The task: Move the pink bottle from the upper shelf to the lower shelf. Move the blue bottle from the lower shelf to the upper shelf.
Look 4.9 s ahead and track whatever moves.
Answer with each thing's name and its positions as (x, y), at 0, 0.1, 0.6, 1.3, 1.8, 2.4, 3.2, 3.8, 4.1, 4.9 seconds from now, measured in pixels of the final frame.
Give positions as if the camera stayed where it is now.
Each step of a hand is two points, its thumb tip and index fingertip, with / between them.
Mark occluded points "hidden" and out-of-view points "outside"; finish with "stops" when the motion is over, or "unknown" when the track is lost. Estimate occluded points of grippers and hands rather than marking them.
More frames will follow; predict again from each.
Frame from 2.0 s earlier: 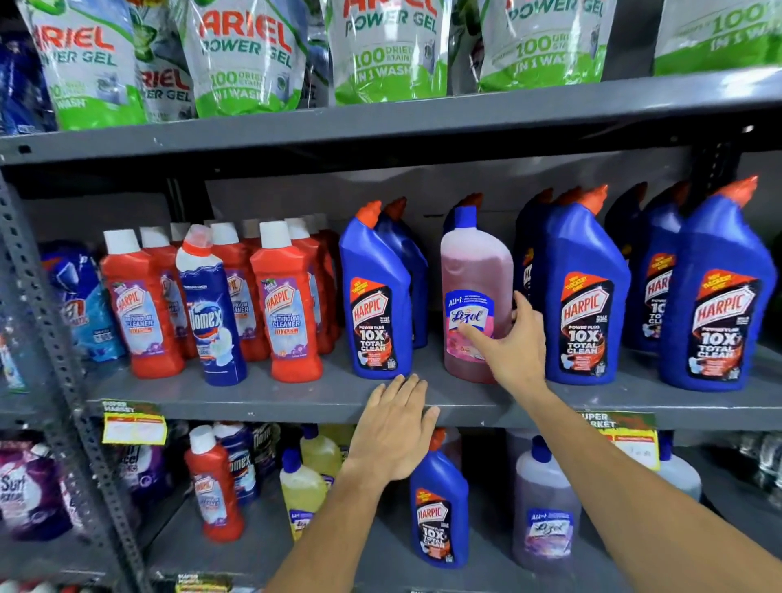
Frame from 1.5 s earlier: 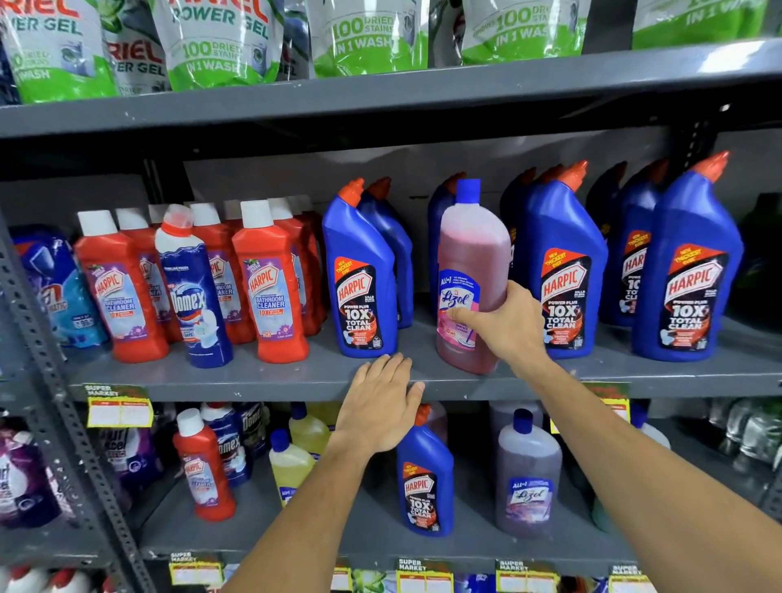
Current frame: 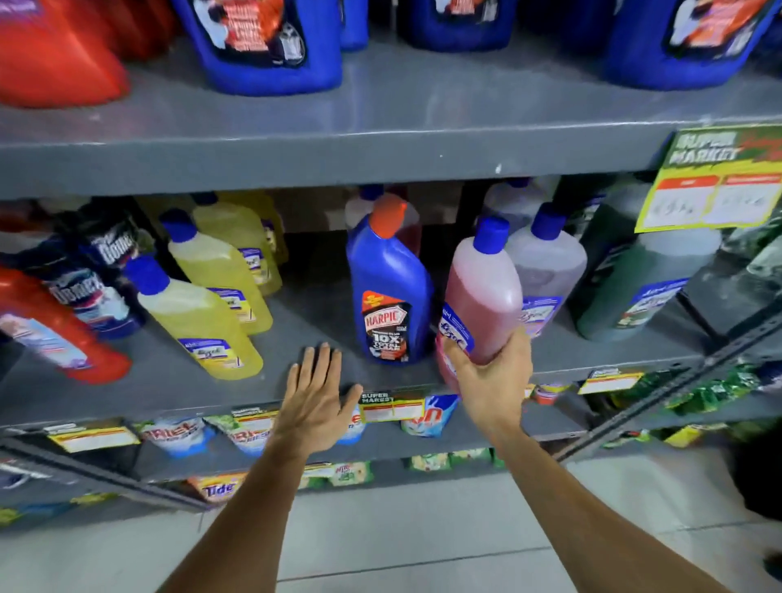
pink Lizol bottle: (479, 306) (474, 300) (466, 292) (468, 299) stops
blue Harpic bottle with orange cap: (389, 291) (389, 291) (389, 291) (389, 291) (373, 302) (402, 318) outside outside outside outside
left hand: (355, 386)/(333, 348) (355, 387)/(334, 350) (355, 384)/(334, 346) (332, 388)/(305, 351) (324, 390)/(302, 353) (315, 390)/(286, 347) (333, 132)/(253, 51) (323, 127)/(270, 89) (320, 127)/(264, 83) (321, 127)/(264, 81)
right hand: (445, 340)/(487, 326) (440, 341)/(483, 324) (441, 352)/(469, 350) (391, 323)/(429, 267) (366, 335)/(397, 273) (394, 362)/(422, 302) unknown

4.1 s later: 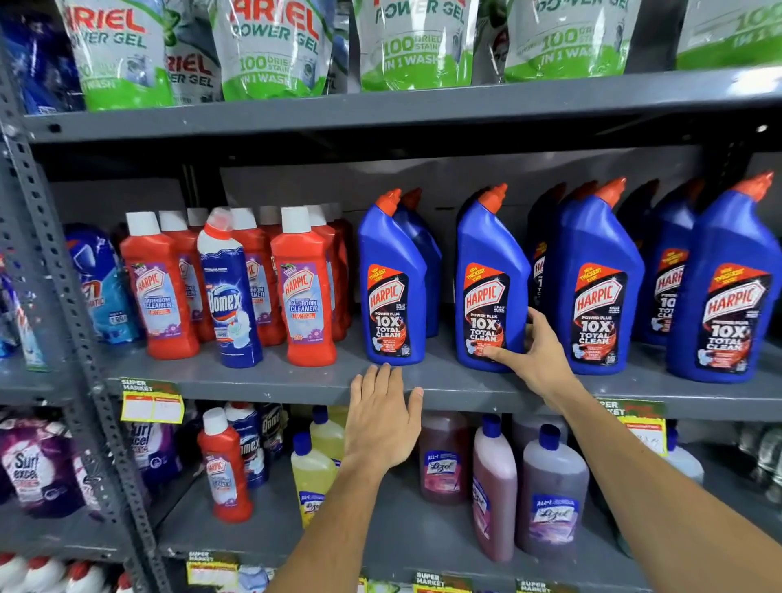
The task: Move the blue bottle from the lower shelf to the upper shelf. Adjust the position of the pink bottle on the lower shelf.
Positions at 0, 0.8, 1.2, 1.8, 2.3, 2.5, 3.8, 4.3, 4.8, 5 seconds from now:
pink Lizol bottle: (494, 492) (494, 492) (494, 492) (494, 492) (491, 478) (493, 477) (450, 476) (449, 477) (439, 494) (439, 494)
left hand: (414, 387)/(392, 363) (415, 387)/(393, 363) (415, 387)/(393, 362) (402, 475)/(383, 426) (390, 555)/(378, 515) (387, 560)/(374, 524) (387, 559)/(374, 524) (386, 559)/(374, 524) (388, 548)/(372, 504) (358, 515)/(334, 472)
right hand: (483, 355)/(513, 312) (490, 362)/(516, 315) (489, 361)/(515, 315) (489, 429)/(530, 393) (473, 509)/(515, 474) (477, 507)/(514, 490) (450, 539)/(459, 503) (449, 537)/(459, 502) (443, 558)/(453, 534) (405, 534)/(413, 501)

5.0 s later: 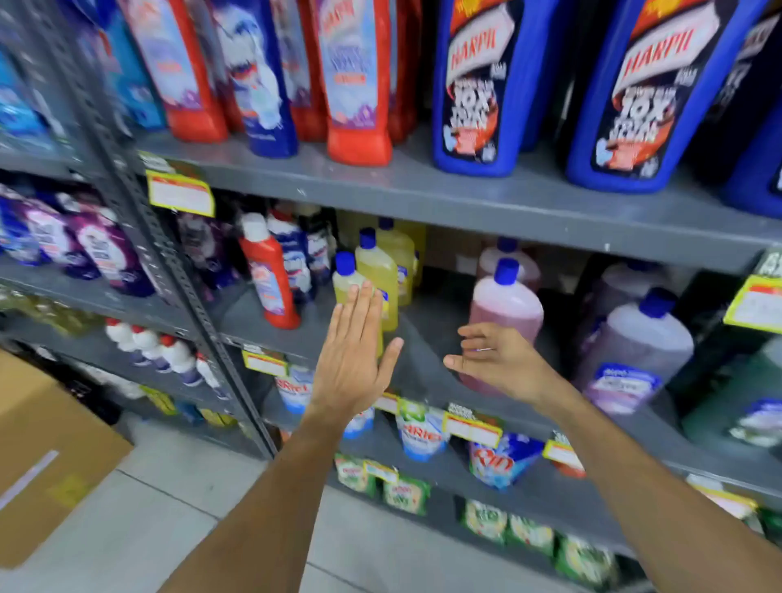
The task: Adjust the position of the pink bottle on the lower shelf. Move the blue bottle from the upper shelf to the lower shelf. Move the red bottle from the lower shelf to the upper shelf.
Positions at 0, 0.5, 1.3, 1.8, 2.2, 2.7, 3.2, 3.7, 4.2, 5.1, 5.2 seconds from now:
dark blue Domex bottle: (254, 67) (254, 67) (255, 30) (240, 1) (205, 129) (270, 291) (297, 273) (305, 258) (284, 251) stops
red Harpic bottle with white cap: (269, 274) (269, 274) (269, 274) (269, 274) (269, 274) (269, 274) (269, 274) (269, 274) (269, 274) (287, 296) (281, 301)
left hand: (395, 338)/(374, 292) (187, 169)/(144, 116) (193, 162)/(182, 130) (194, 163)/(186, 132) (199, 251)/(161, 203) (242, 336)/(232, 305) (255, 341)/(249, 314) (255, 341)/(248, 315) (254, 340)/(248, 314) (249, 350)/(241, 320) (238, 348)/(229, 316)
right hand: (444, 365)/(457, 337) (267, 143)/(291, 111) (223, 80)/(273, 18) (195, 56)/(252, 7) (188, 194)/(223, 133) (273, 326)/(292, 293) (301, 307)/(326, 283) (315, 288)/(339, 264) (268, 304)/(300, 283) (286, 315)/(301, 295) (283, 322)/(296, 299)

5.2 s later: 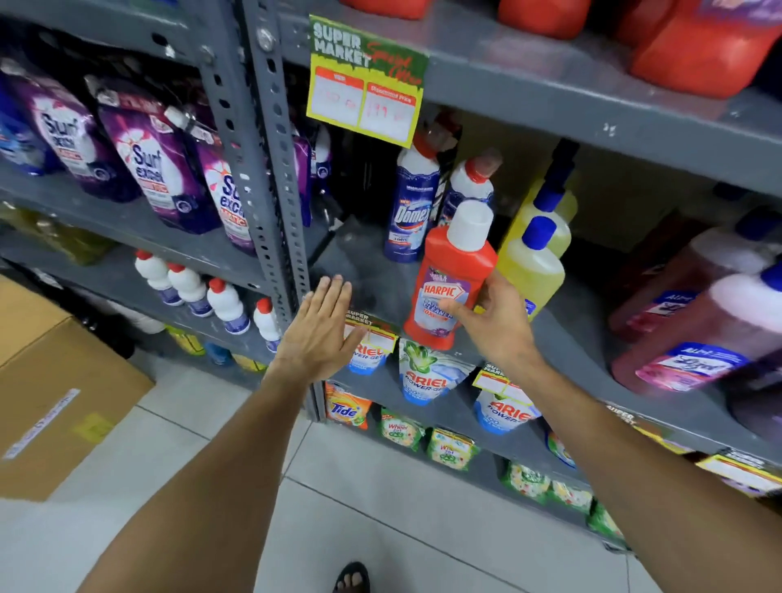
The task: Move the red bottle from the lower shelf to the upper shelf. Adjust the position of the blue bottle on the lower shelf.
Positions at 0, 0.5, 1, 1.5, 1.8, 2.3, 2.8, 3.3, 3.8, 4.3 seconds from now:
dark blue Domex bottle: (468, 190) (468, 190) (468, 190) (468, 190) (468, 190) (468, 190) (468, 190) (468, 190) (468, 190) (448, 221)
red Harpic bottle with white cap: (450, 279) (523, 8) outside outside outside outside outside (554, 3) stops
left hand: (364, 324)/(344, 280) (368, 91)/outside (403, 40)/outside (403, 41)/(371, 1) (401, 41)/(369, 1) (400, 41)/(371, 1) (400, 39)/outside (367, 234)/(326, 167) (356, 305)/(342, 271) (356, 309)/(344, 276)
right hand: (442, 304)/(457, 275) (528, 55)/outside outside (526, 22)/outside (532, 9)/outside (536, 10)/outside (538, 9)/outside (530, 85)/outside (428, 264)/(486, 226) (442, 257)/(465, 245)

